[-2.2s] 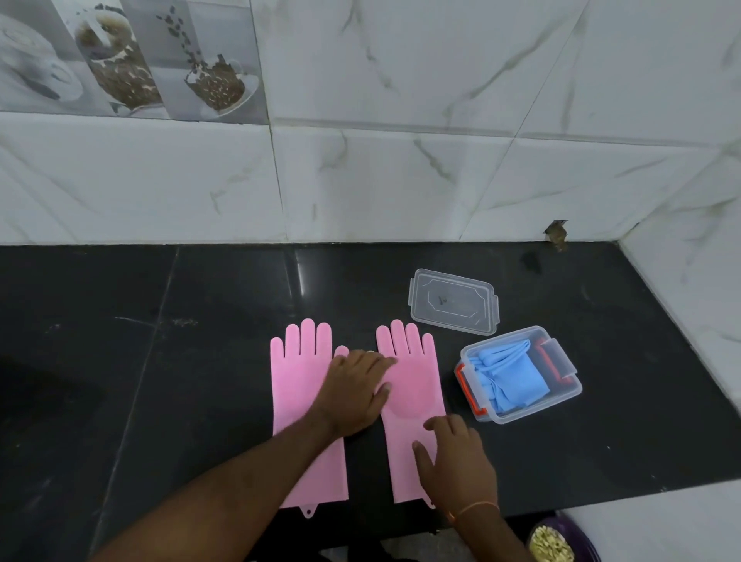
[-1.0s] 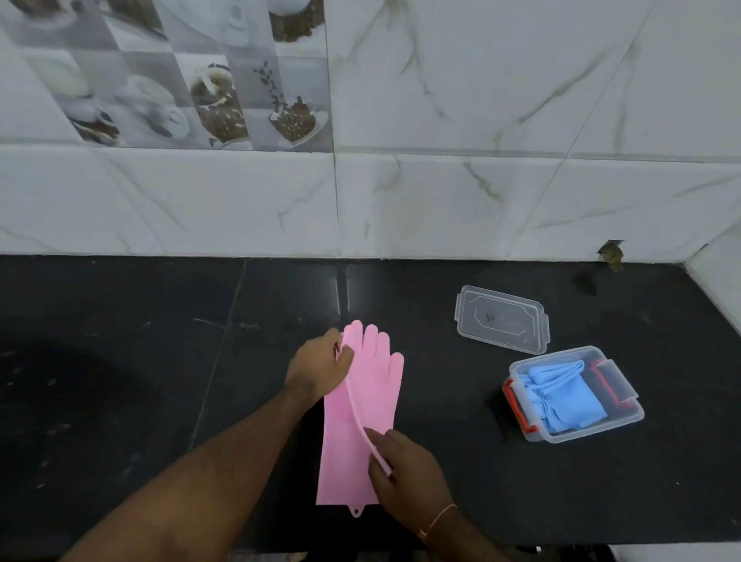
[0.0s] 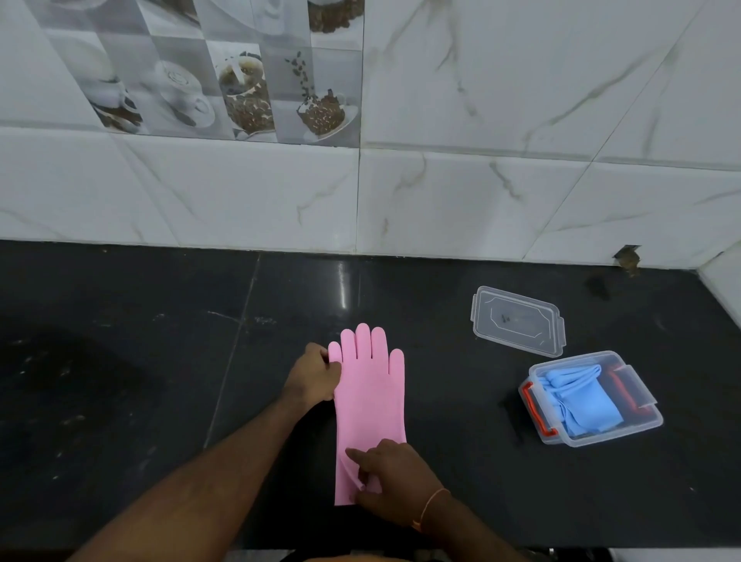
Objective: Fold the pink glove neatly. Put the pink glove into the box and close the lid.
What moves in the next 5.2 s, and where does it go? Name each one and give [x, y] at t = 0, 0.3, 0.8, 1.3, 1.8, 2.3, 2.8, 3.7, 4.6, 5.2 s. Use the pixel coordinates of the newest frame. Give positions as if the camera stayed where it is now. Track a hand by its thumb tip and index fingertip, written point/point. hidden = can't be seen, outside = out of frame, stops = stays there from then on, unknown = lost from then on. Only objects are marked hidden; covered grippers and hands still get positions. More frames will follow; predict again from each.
pink rubber glove: [370, 408] [372, 415] [369, 416] [368, 393] [375, 388] [376, 387] [422, 373] [587, 389] [576, 388] [525, 394]
pink rubber glove: [342, 446] [347, 435] [356, 416] [365, 400] [372, 394] [374, 393] [421, 380] [584, 393] [578, 392] [525, 399]
clear plastic box with red latches: [591, 399] [591, 399] [591, 399] [591, 399] [591, 399] [591, 399] [591, 399] [591, 399] [581, 394] [538, 396]
left hand: [334, 361]/[327, 357] [314, 421]/[333, 414] [391, 353]/[375, 339] [331, 409]/[329, 417] [351, 391]/[331, 370] [364, 384]/[370, 368] [418, 360]/[420, 344] [590, 373]/[578, 351] [585, 412]/[571, 375] [526, 413]/[527, 383]
right hand: [355, 485]/[347, 442] [405, 444]/[389, 432] [401, 448]/[394, 438] [400, 409]/[402, 415] [396, 407]/[411, 397] [398, 397]/[397, 387] [442, 374]/[448, 362] [612, 408]/[620, 412] [594, 399]/[582, 365] [540, 409]/[540, 380]

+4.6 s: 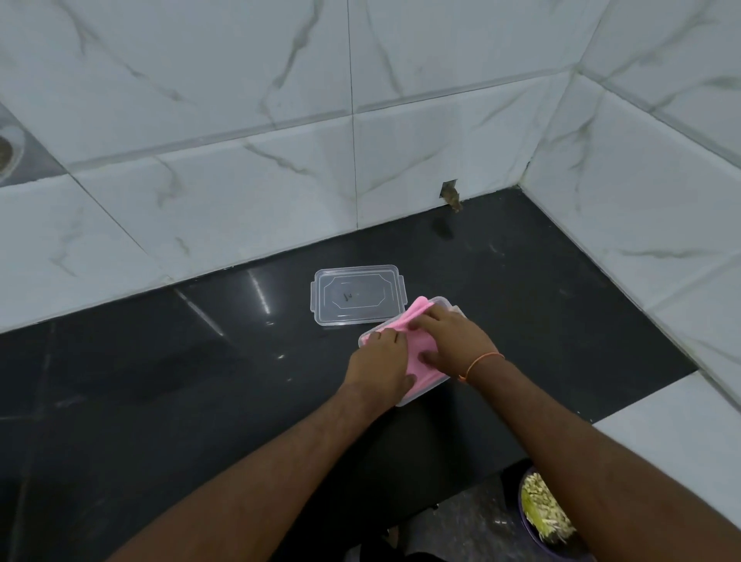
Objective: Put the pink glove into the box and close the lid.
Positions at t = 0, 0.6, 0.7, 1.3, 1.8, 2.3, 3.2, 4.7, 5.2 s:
pink rubber glove: [415, 345] [373, 370] [353, 376] [265, 413] stops
pink rubber glove: [413, 351] [372, 376] [352, 383] [263, 421] [257, 426] [258, 419] stops
clear plastic box with red latches: [412, 353] [380, 370] [360, 376] [273, 409] stops
clear plastic lid: [358, 295] [358, 295] [358, 295] [358, 295] [358, 295] [358, 296] [330, 279] [282, 403] [282, 401]
left hand: [413, 372]/[399, 338] [363, 395]/[366, 360] [341, 401]/[346, 367] [241, 438]/[255, 404] [223, 379]/[242, 367] [287, 298]/[284, 281] [268, 288]/[280, 282] [214, 425]/[208, 424] [216, 411]/[215, 406]
right hand: [422, 355]/[408, 324] [377, 384]/[377, 352] [356, 390]/[359, 359] [263, 427]/[268, 392] [283, 376]/[290, 369] [397, 301]/[402, 297] [384, 269]/[375, 284] [317, 374]/[329, 368] [309, 372]/[320, 382]

